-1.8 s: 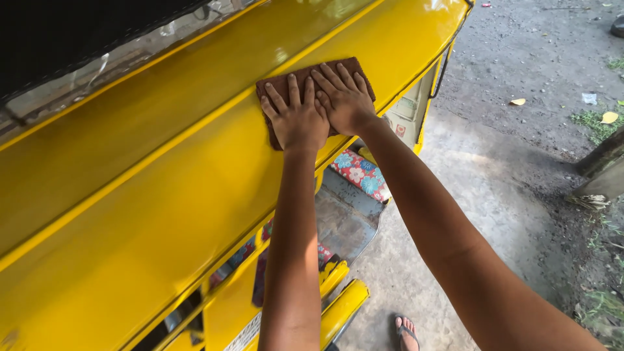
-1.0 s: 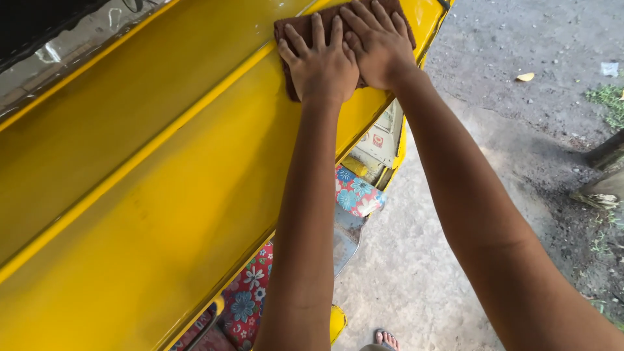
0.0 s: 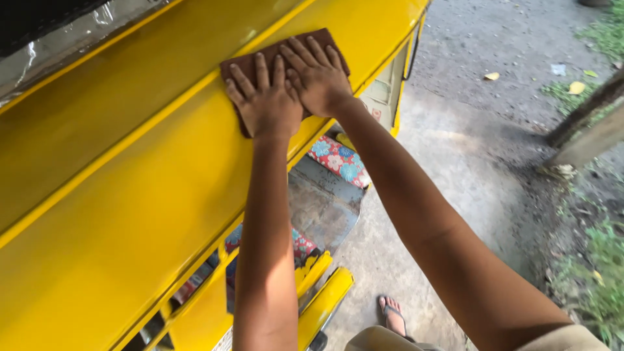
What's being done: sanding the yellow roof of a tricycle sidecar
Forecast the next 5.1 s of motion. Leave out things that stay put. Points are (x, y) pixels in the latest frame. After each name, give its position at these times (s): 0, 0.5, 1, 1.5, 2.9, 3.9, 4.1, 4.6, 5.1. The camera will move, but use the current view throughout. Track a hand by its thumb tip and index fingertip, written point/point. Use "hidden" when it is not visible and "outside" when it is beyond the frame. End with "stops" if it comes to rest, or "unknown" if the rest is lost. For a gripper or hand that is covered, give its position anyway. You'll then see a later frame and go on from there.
brown sanding pad: (286, 81) (271, 88) (349, 6) outside (84, 229) outside outside outside outside
left hand: (288, 81)/(278, 56) (278, 91)/(262, 61) (353, 7)/outside outside (80, 240)/(36, 226) outside outside outside outside
right hand: (289, 77)/(285, 46) (274, 83)/(270, 51) (352, 0)/outside outside (72, 228)/(39, 204) outside outside outside outside

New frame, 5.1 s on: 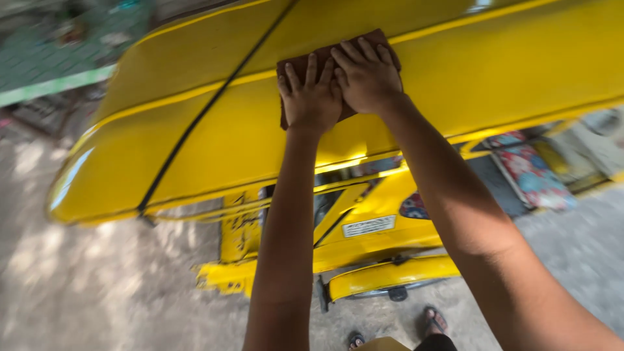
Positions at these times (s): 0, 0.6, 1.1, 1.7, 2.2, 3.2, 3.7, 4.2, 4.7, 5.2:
brown sanding pad: (339, 79) (448, 18) outside (439, 18) (463, 44) outside outside (593, 5) (605, 40) outside
left hand: (336, 82)/(329, 58) (446, 9)/outside outside (435, 17)/outside (464, 47)/(467, 19) outside outside (594, 9)/outside (604, 44)/(609, 17) outside
right hand: (339, 73)/(336, 50) outside outside (442, 9)/outside (467, 41)/(480, 13) outside outside (601, 3)/outside (612, 40)/outside outside

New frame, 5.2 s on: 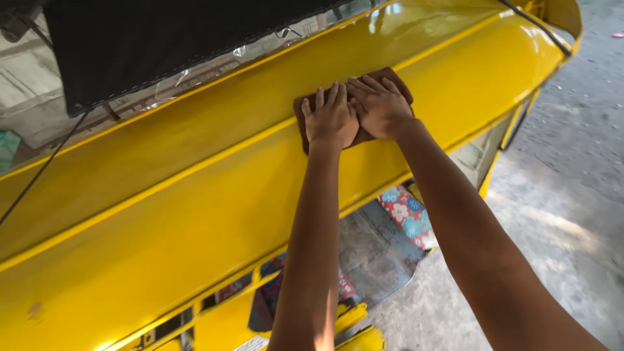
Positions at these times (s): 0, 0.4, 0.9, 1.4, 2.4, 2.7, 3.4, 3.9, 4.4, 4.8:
brown sanding pad: (353, 110) (375, 68) (368, 68) (390, 104) (407, 41) (404, 35) (429, 47) (465, 88) (466, 65) (438, 37)
left hand: (351, 105)/(342, 83) (372, 64)/(360, 50) (366, 64)/(355, 52) (390, 102)/(378, 81) (410, 34)/(397, 25) (407, 29)/(394, 20) (430, 42)/(419, 31) (471, 87)/(460, 64) (472, 63)/(459, 44) (445, 28)/(431, 20)
right hand: (354, 104)/(347, 84) (373, 59)/(366, 51) (368, 62)/(360, 52) (394, 101)/(386, 78) (409, 35)/(400, 25) (405, 26)/(396, 18) (432, 42)/(422, 30) (470, 83)/(465, 62) (469, 61)/(462, 43) (442, 30)/(430, 23)

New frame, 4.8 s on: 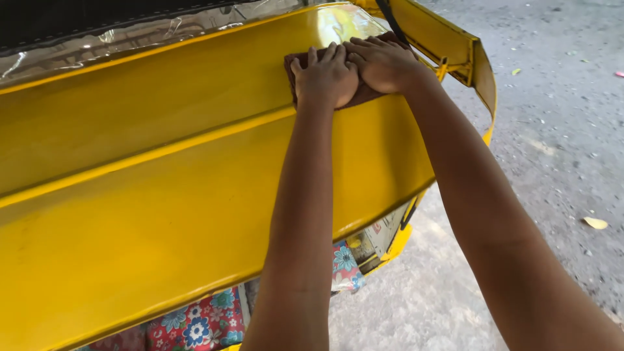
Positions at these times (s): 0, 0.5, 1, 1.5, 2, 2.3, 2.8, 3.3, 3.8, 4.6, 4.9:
brown sanding pad: (347, 72) (330, 58) (261, 111) (167, 241) (119, 230) (101, 184) (96, 158) (49, 201) outside outside outside
left hand: (350, 64)/(340, 43) (331, 52)/(320, 32) (250, 108)/(245, 82) (160, 248)/(147, 208) (101, 238)/(97, 199) (81, 184)/(81, 154) (82, 158)/(83, 132) (22, 201)/(33, 169) outside outside outside
right hand: (355, 63)/(345, 46) (334, 58)/(325, 35) (257, 101)/(254, 79) (161, 238)/(157, 198) (108, 226)/(108, 188) (82, 176)/(95, 147) (81, 156)/(88, 127) (19, 198)/(44, 165) outside outside outside

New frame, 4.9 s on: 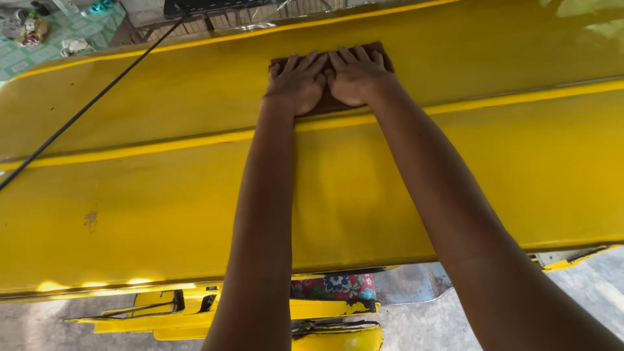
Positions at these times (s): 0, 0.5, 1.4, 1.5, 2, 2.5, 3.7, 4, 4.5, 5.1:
brown sanding pad: (331, 80) (329, 93) (250, 167) (246, 155) (220, 90) (222, 75) outside outside outside outside
left hand: (322, 76)/(322, 54) (321, 93)/(321, 68) (241, 169)/(241, 139) (237, 156)/(237, 127) (207, 86)/(211, 66) (209, 71)/(210, 53) outside outside outside outside
right hand: (329, 73)/(334, 48) (325, 88)/(330, 62) (248, 164)/(251, 130) (244, 151)/(247, 118) (210, 81)/(221, 61) (212, 68)/(220, 49) outside outside outside outside

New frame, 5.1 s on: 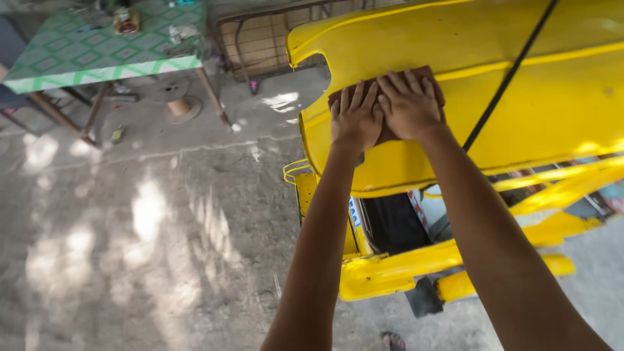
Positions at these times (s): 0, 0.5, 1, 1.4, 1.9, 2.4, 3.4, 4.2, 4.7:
brown sanding pad: (386, 107) (383, 118) (402, 52) (400, 40) (388, 49) (357, 50) (412, 13) (339, 16) (370, 14)
left hand: (379, 106)/(374, 82) (378, 116)/(379, 91) (398, 47)/(398, 31) (394, 32)/(397, 18) (381, 44)/(392, 28) (353, 46)/(364, 30) (407, 8)/outside (340, 13)/(355, 5) (368, 7)/(385, 2)
right hand: (382, 99)/(382, 75) (382, 109)/(387, 85) (399, 41)/(404, 27) (398, 29)/(403, 15) (385, 37)/(398, 24) (352, 36)/(367, 23) (410, 5)/outside (339, 6)/outside (370, 4)/outside

